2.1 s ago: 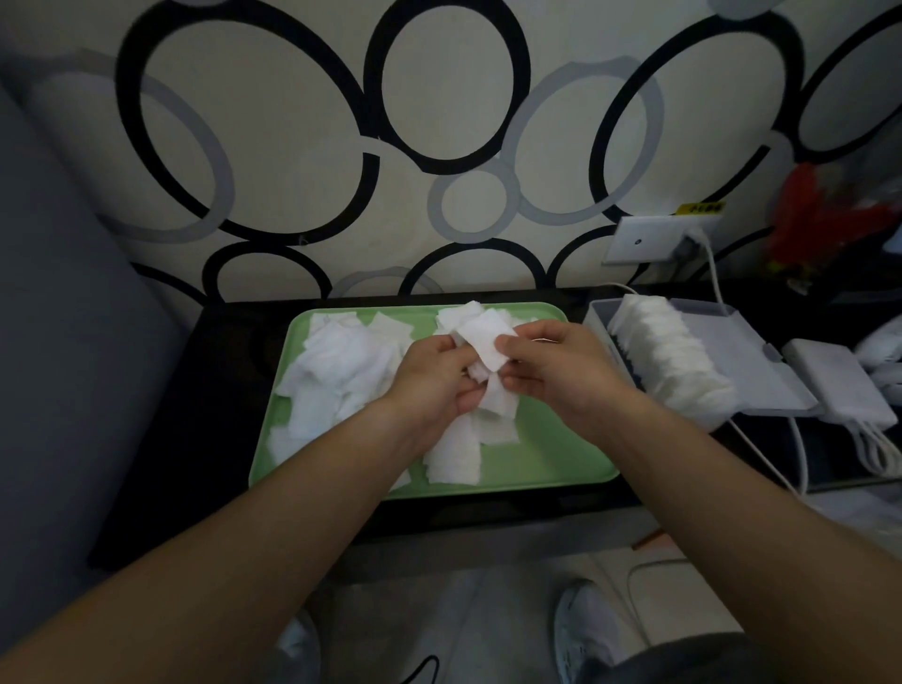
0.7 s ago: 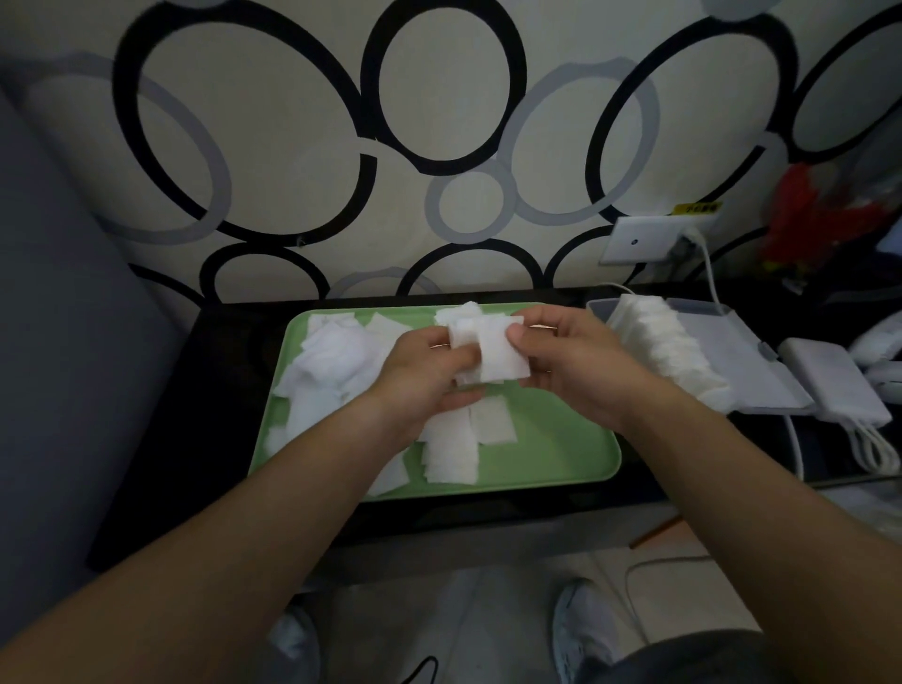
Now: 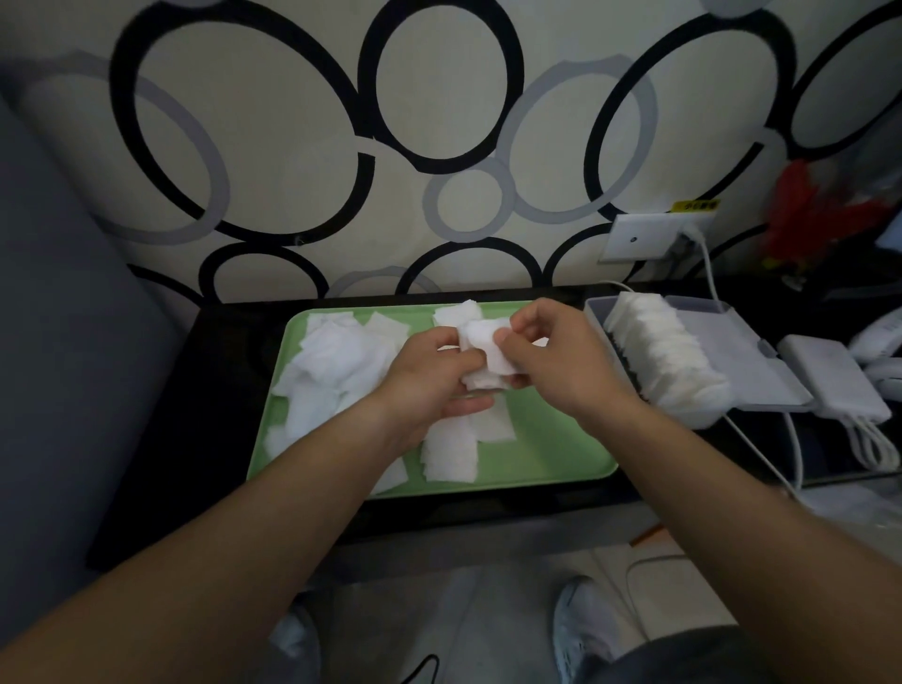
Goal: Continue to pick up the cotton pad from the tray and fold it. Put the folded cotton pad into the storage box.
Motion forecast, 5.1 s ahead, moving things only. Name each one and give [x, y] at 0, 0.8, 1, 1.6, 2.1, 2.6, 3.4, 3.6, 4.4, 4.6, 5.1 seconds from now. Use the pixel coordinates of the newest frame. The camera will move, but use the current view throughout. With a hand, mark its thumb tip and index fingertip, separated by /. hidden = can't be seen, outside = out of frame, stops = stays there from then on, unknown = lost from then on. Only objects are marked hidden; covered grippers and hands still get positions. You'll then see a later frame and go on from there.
stack of white cotton pads: [485, 353] [444, 339] [447, 341] [454, 355] [491, 372] [517, 369] [653, 331] [653, 279] [603, 319] [599, 318] hidden
left hand: [483, 356]/[494, 342] [443, 335]/[442, 329] [446, 337]/[442, 328] [461, 352]/[457, 340] [499, 371]/[502, 354] [507, 332]/[525, 352] [596, 353]/[606, 336] [627, 373]/[646, 355] [628, 383]/[638, 383] [628, 382]/[637, 384] [540, 328]/[547, 320]
right hand: [502, 330]/[510, 332] [483, 427]/[477, 391] [491, 430]/[491, 418] [507, 378]/[495, 353] [503, 363]/[510, 335] [533, 356]/[532, 331] [660, 319]/[658, 307] [662, 272]/[667, 258] [618, 305]/[602, 303] [611, 304]/[600, 298] [569, 308]/[550, 296]

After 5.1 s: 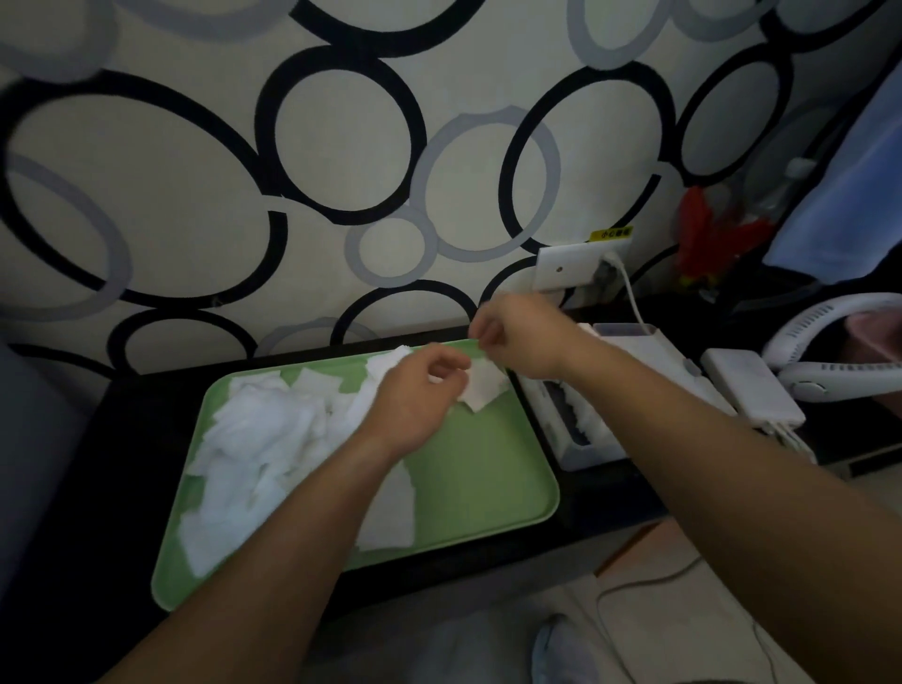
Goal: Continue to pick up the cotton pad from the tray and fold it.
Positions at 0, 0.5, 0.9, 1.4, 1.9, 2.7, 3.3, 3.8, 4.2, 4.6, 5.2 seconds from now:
stack of white cotton pads: [482, 384] [465, 383] [414, 384] [336, 363] [317, 367] [396, 374] [415, 373] [407, 368] [410, 364] [425, 377] [428, 374]
left hand: [464, 373]/[471, 363] [403, 377]/[411, 373] [423, 372]/[424, 362] [333, 340]/[340, 344] [319, 345]/[325, 346] [369, 360]/[370, 359] [405, 374]/[412, 367] [389, 369]/[386, 349] [379, 357]/[391, 344] [411, 375]/[424, 364] [407, 377]/[421, 372]
right hand: [494, 347]/[475, 337] [473, 400]/[466, 351] [414, 393]/[429, 384] [427, 386]/[439, 378] [421, 399]/[433, 384] [438, 356]/[447, 363] [444, 362]/[446, 351] [437, 380]/[421, 357] [444, 372]/[429, 356] [449, 383]/[433, 367] [443, 373]/[431, 362]

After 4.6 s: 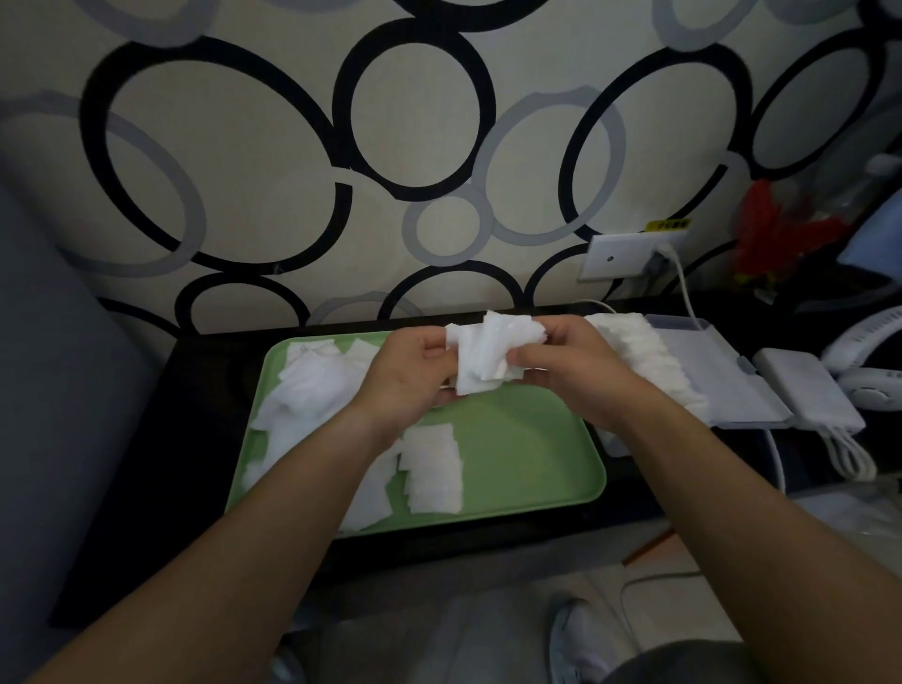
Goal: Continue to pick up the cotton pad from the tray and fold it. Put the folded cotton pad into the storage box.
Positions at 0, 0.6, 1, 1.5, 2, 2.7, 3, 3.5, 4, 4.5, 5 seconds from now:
stack of white cotton pads: [490, 351] [493, 348] [492, 350] [492, 355] [511, 366] [625, 323] [606, 342] [577, 347] hidden hidden hidden
stack of white cotton pads: hidden hidden hidden hidden hidden [534, 359] [534, 359] [534, 359] [534, 359] [509, 350] [480, 339]
left hand: [473, 349]/[485, 339] [467, 351]/[482, 348] [466, 345]/[483, 337] [479, 352]/[497, 340] [506, 387]/[510, 361] [623, 392]/[629, 388] [623, 402]/[623, 399] [619, 411]/[620, 410] [514, 347]/[524, 346] [472, 332]/[481, 334] [488, 335]/[484, 325]
right hand: [507, 360]/[491, 343] [502, 350]/[489, 339] [503, 356]/[485, 348] [497, 361]/[496, 351] [512, 384]/[493, 346] [631, 329]/[642, 310] [614, 345]/[602, 325] [597, 345]/[580, 340] [543, 343]/[521, 323] [529, 358]/[520, 335] [481, 338]/[479, 331]

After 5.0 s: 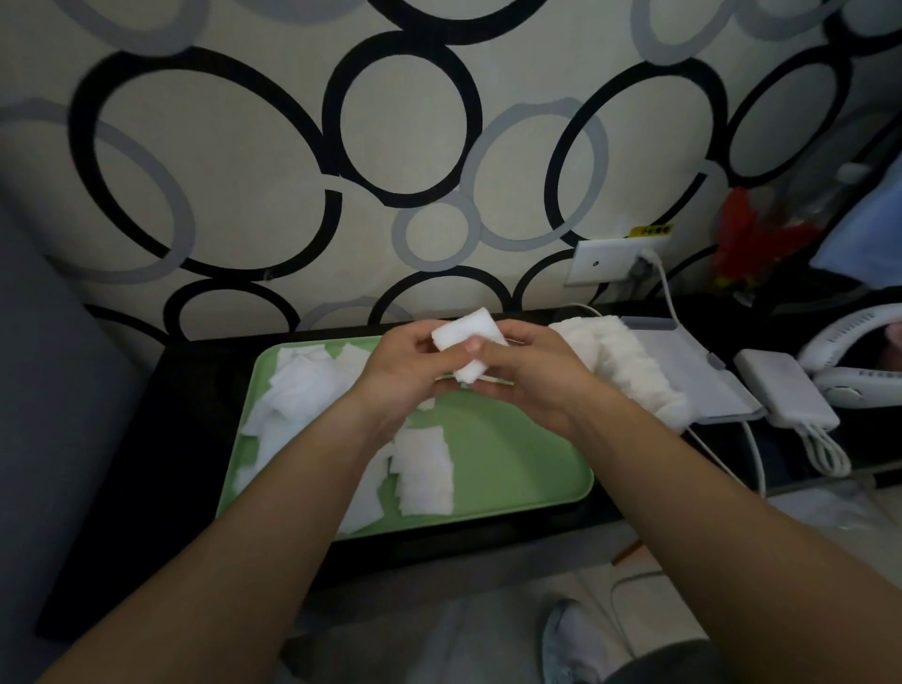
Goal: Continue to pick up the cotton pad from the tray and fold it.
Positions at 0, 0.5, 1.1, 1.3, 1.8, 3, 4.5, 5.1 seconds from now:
stack of white cotton pads: [469, 343] [419, 333] [394, 342] [393, 346] [440, 364] [372, 346] [421, 370] [421, 371]
left hand: [477, 338]/[473, 329] [422, 336]/[420, 325] [403, 345]/[400, 334] [404, 350]/[399, 332] [439, 373]/[449, 347] [375, 344]/[373, 332] [419, 368]/[425, 353] [413, 337]/[429, 349]
right hand: [470, 342]/[468, 335] [482, 367]/[483, 334] [475, 357]/[472, 342] [466, 340]/[451, 320] [444, 360]/[444, 335] [411, 451]/[431, 433] [423, 356]/[426, 344] [424, 350]/[437, 348]

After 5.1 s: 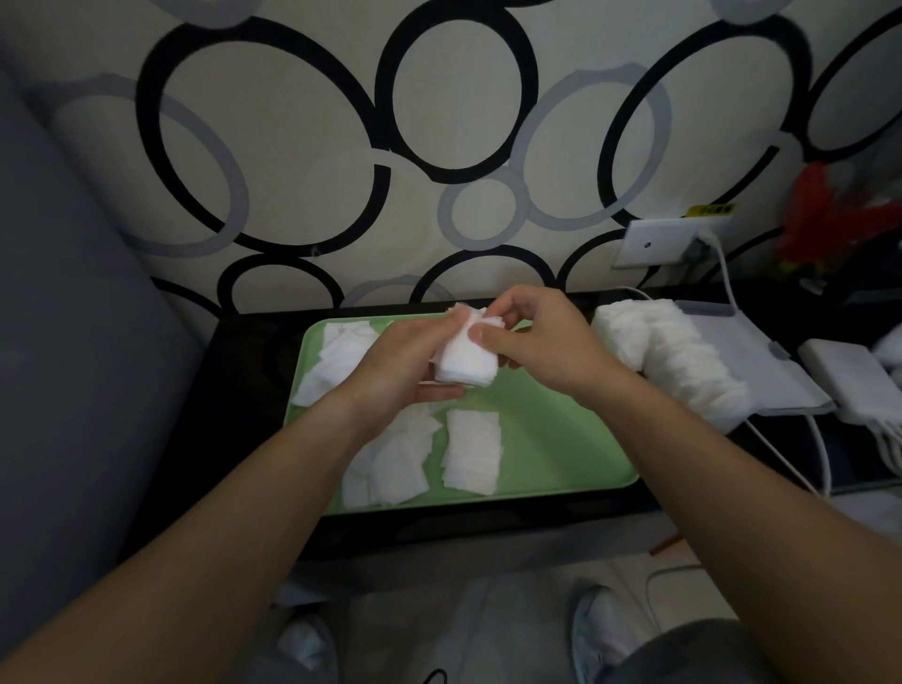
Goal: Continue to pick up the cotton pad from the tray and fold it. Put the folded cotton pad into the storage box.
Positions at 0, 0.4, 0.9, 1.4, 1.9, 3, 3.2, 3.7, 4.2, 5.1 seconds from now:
stack of white cotton pads: [468, 348] [439, 335] [444, 337] [445, 340] [477, 348] [576, 343] [641, 303] [646, 331] [632, 345] hidden
left hand: [464, 314]/[478, 326] [441, 327]/[442, 326] [446, 330]/[446, 326] [447, 333]/[446, 331] [474, 348]/[470, 327] [553, 362]/[548, 339] [582, 370]/[580, 356] [646, 404]/[659, 382] [651, 409]/[658, 382] [579, 352]/[592, 349]
right hand: [474, 327]/[486, 325] [473, 426]/[487, 408] [478, 431]/[488, 417] [488, 419]/[483, 396] [487, 353]/[483, 350] [575, 342]/[571, 319] [649, 307]/[646, 276] [660, 345]/[662, 320] [649, 352]/[625, 332] [610, 314]/[594, 315]

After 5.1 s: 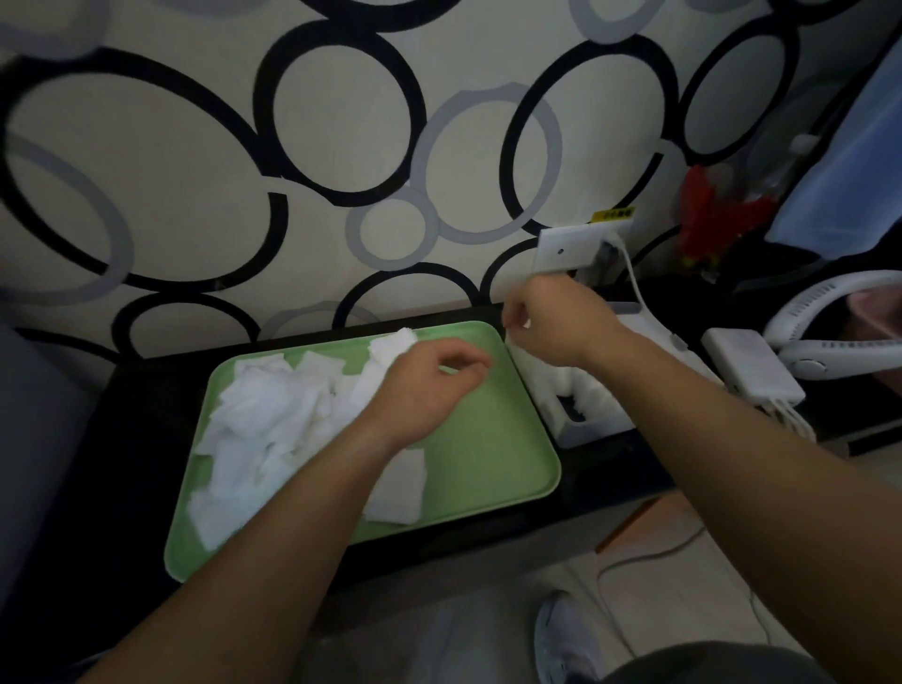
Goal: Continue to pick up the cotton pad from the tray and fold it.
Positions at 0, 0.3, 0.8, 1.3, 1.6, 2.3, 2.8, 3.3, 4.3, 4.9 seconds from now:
stack of white cotton pads: [392, 346] [392, 346] [379, 347] [377, 340] [356, 348] [298, 345] [284, 348] [361, 363] [333, 390] [316, 409]
left hand: [484, 367]/[496, 363] [354, 331]/[368, 330] [315, 320]/[329, 316] [380, 368]/[361, 326] [382, 358]/[385, 348] [317, 337]/[320, 330] [313, 342]/[298, 328] [357, 334]/[378, 342] [339, 381]/[349, 364] [325, 398]/[337, 390]
right hand: [516, 324]/[502, 327] [410, 346]/[418, 344] [381, 360]/[407, 353] [385, 354]/[387, 341] [380, 357]/[379, 337] [368, 400]/[386, 370] [384, 379]/[382, 368] [382, 356]/[382, 342] [418, 413]/[407, 413] [389, 489]/[393, 458]

